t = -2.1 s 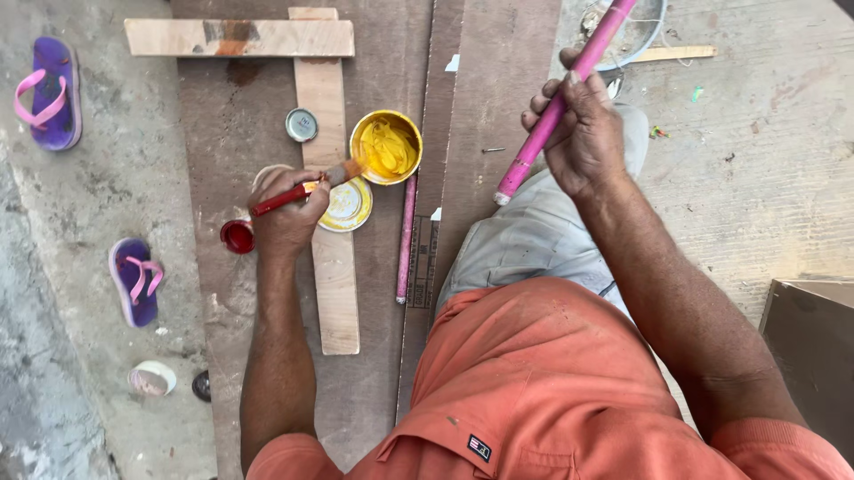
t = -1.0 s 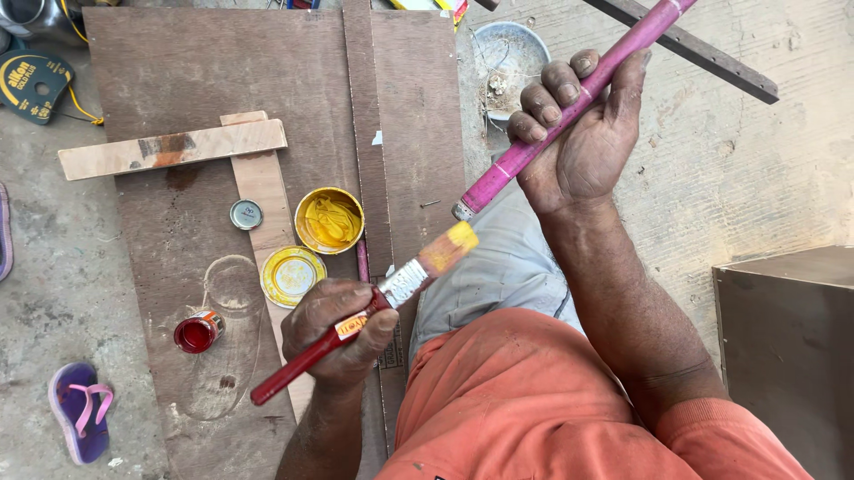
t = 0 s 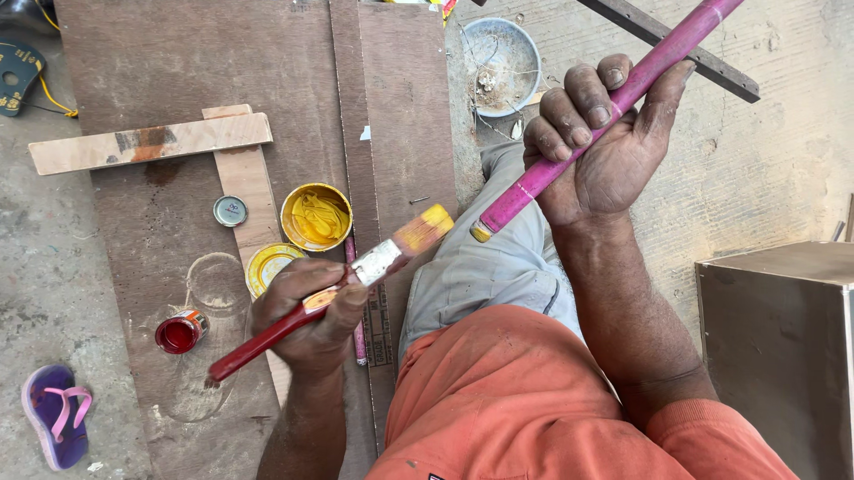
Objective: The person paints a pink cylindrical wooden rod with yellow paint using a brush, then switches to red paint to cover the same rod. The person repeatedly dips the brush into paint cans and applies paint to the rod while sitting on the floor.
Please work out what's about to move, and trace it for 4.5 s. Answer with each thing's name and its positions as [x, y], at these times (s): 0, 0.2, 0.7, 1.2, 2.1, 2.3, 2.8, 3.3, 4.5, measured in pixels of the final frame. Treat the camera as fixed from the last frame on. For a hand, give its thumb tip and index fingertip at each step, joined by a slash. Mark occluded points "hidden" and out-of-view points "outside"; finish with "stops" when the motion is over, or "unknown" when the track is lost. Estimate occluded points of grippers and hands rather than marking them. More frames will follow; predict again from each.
pink wooden rod: [618, 105] [625, 108] [633, 112] [647, 121] [650, 125] [654, 118] [684, 122] [697, 134] [682, 149]
red-handled paintbrush: [336, 291] [377, 306] [360, 292] [366, 282] [378, 292] [389, 297] [396, 311] [419, 300] [403, 294]
left hand: [363, 290]/[336, 275] [396, 303]/[370, 286] [387, 292]/[360, 274] [391, 284]/[371, 266] [395, 298]/[375, 276] [410, 304]/[387, 282] [419, 325]/[391, 297] [433, 306]/[415, 283] [432, 299]/[408, 279]
right hand: [689, 73]/[616, 98] [697, 76]/[624, 101] [707, 80]/[635, 104] [723, 82]/[654, 106] [727, 85]/[661, 105] [723, 86]/[661, 111] [746, 90]/[695, 116] [771, 94]/[708, 128] [761, 118]/[686, 137]

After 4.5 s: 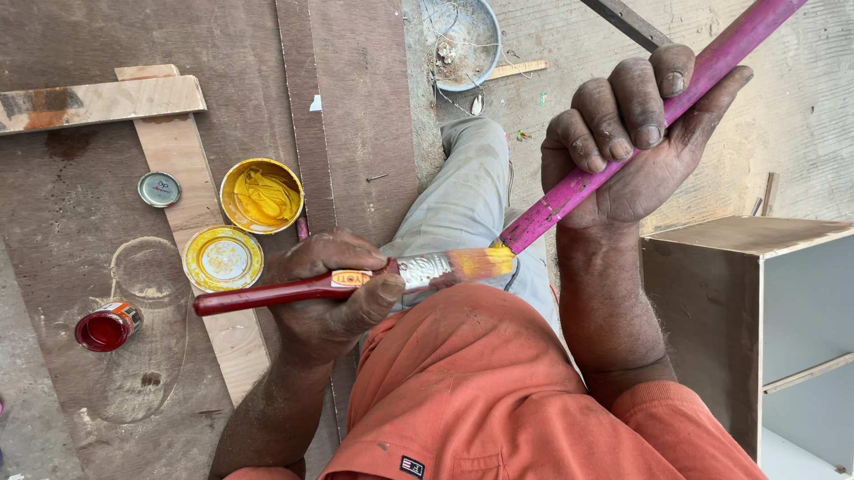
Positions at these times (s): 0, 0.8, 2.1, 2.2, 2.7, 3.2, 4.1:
pink wooden rod: [664, 113] [669, 125] [687, 137] [688, 134] [695, 141] [678, 148] [710, 156]
red-handled paintbrush: [358, 281] [346, 269] [358, 276] [375, 279] [383, 274] [365, 286] [386, 293]
left hand: [392, 286]/[364, 263] [371, 270]/[355, 256] [387, 282]/[370, 263] [402, 286]/[386, 265] [401, 279]/[390, 262] [385, 298]/[374, 272] [426, 300]/[402, 277]
right hand: [746, 79]/[673, 97] [756, 87]/[682, 100] [772, 96]/[706, 108] [773, 93]/[704, 111] [783, 102]/[723, 98] [744, 103]/[703, 112] [791, 115]/[743, 125]

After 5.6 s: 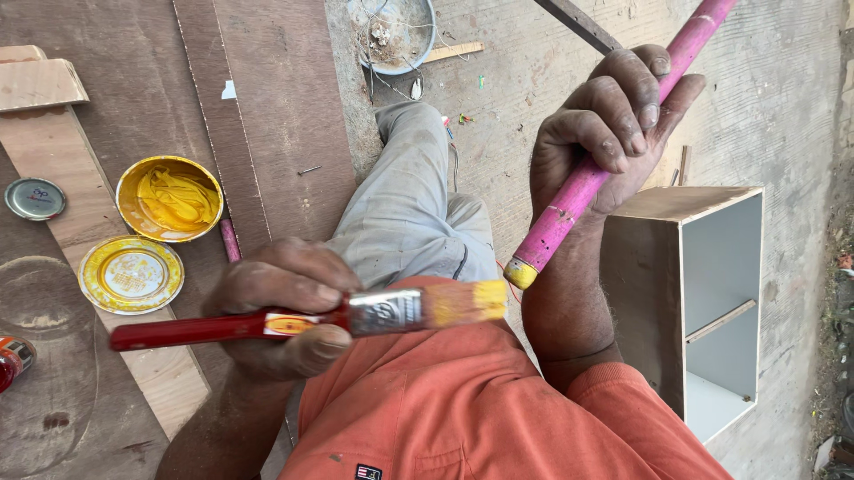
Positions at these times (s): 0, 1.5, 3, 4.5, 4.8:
pink wooden rod: [636, 117] [684, 125] [685, 134] [672, 133] [667, 136]
red-handled paintbrush: [314, 321] [315, 291] [366, 340] [392, 359] [395, 359]
left hand: [344, 346]/[323, 297] [375, 295]/[339, 257] [439, 348]/[391, 303] [446, 358]/[403, 330] [448, 371]/[405, 337]
right hand: [705, 78]/[666, 80] [769, 98]/[723, 84] [776, 119]/[722, 91] [749, 136]/[683, 113] [742, 139]/[678, 119]

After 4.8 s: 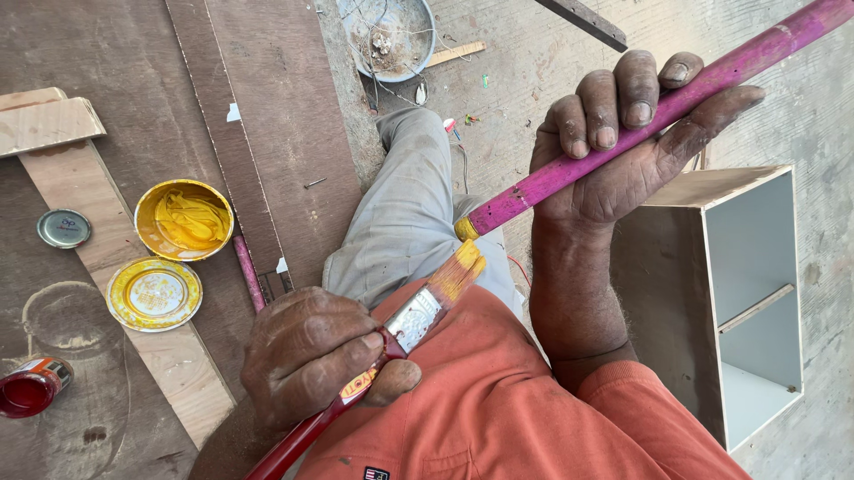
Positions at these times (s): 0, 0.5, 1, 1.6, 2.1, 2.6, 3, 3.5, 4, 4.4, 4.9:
pink wooden rod: [660, 113] [637, 119] [632, 123] [610, 130] [586, 149] [594, 140] [576, 143] [561, 150] [573, 151] [586, 154] [592, 130]
red-handled paintbrush: [366, 371] [349, 346] [311, 300] [317, 308] [326, 298] [342, 324] [342, 321] [346, 355] [424, 361] [447, 350] [299, 287]
left hand: [425, 380]/[374, 347] [394, 352]/[351, 315] [332, 306]/[301, 280] [326, 318]/[305, 292] [335, 312]/[314, 280] [356, 341]/[338, 304] [365, 338]/[340, 302] [381, 368]/[336, 339] [469, 364]/[423, 354] [488, 360]/[449, 350] [308, 301]/[271, 286]
right hand: [745, 109]/[669, 93] [730, 96]/[660, 86] [728, 83]/[658, 86] [718, 84]/[645, 82] [678, 82]/[616, 73] [664, 84]/[620, 59] [639, 72]/[606, 49] [604, 95]/[581, 90] [615, 99]/[596, 105] [632, 101]/[612, 101] [665, 98]/[635, 82]

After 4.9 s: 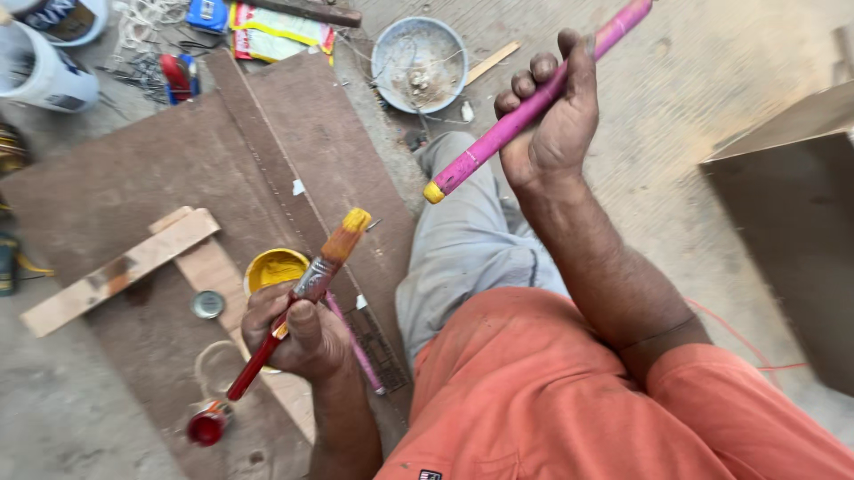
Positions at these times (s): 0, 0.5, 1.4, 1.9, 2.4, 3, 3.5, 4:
pink wooden rod: [540, 101] [542, 100] [591, 85] [599, 82] [595, 78] [452, 89] [380, 118] [389, 116]
red-handled paintbrush: [300, 301] [348, 296] [383, 266] [389, 266] [377, 252] [237, 265] [206, 288] [230, 293]
left hand: [305, 310]/[282, 305] [345, 307]/[326, 296] [394, 259]/[373, 257] [399, 261]/[377, 258] [379, 254]/[361, 248] [210, 278]/[213, 273] [199, 299]/[189, 291] [252, 287]/[225, 285]
right hand: [595, 47]/[567, 43] [594, 57]/[564, 34] [661, 45]/[627, 15] [671, 43]/[638, 11] [661, 30]/[633, 3] [483, 48]/[467, 45] [407, 75]/[396, 76] [414, 76]/[411, 70]

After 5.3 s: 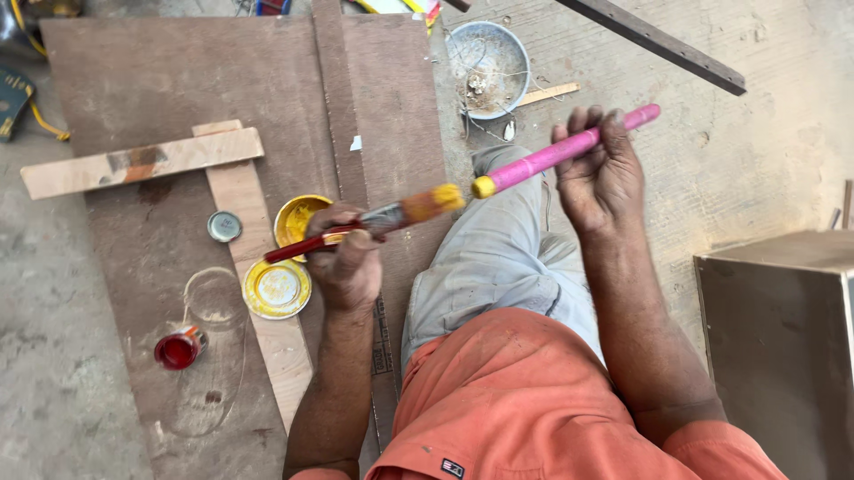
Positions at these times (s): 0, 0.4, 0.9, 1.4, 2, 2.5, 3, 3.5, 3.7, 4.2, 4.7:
pink wooden rod: [567, 149] [510, 124] [430, 115] [454, 71] outside outside outside hidden hidden hidden hidden
red-handled paintbrush: [364, 227] [279, 218] [256, 193] [278, 142] [247, 72] outside outside outside [146, 49] [54, 305] [115, 236]
left hand: [366, 234]/[353, 217] [273, 228]/[265, 214] [243, 201]/[243, 192] [262, 154]/[269, 141] [317, 75]/[286, 65] outside outside outside [221, 61]/[180, 51] [151, 268]/[84, 274] [124, 263]/[116, 216]
right hand: [622, 118]/[610, 119] [557, 94]/[534, 104] [458, 74]/[444, 83] [492, 51]/[475, 59] [312, 76]/[286, 38] [342, 20]/outside [483, 89]/[487, 59] [434, 61]/[432, 33] [379, 86]/[367, 56] [339, 163]/[316, 136] [367, 193]/[350, 169]

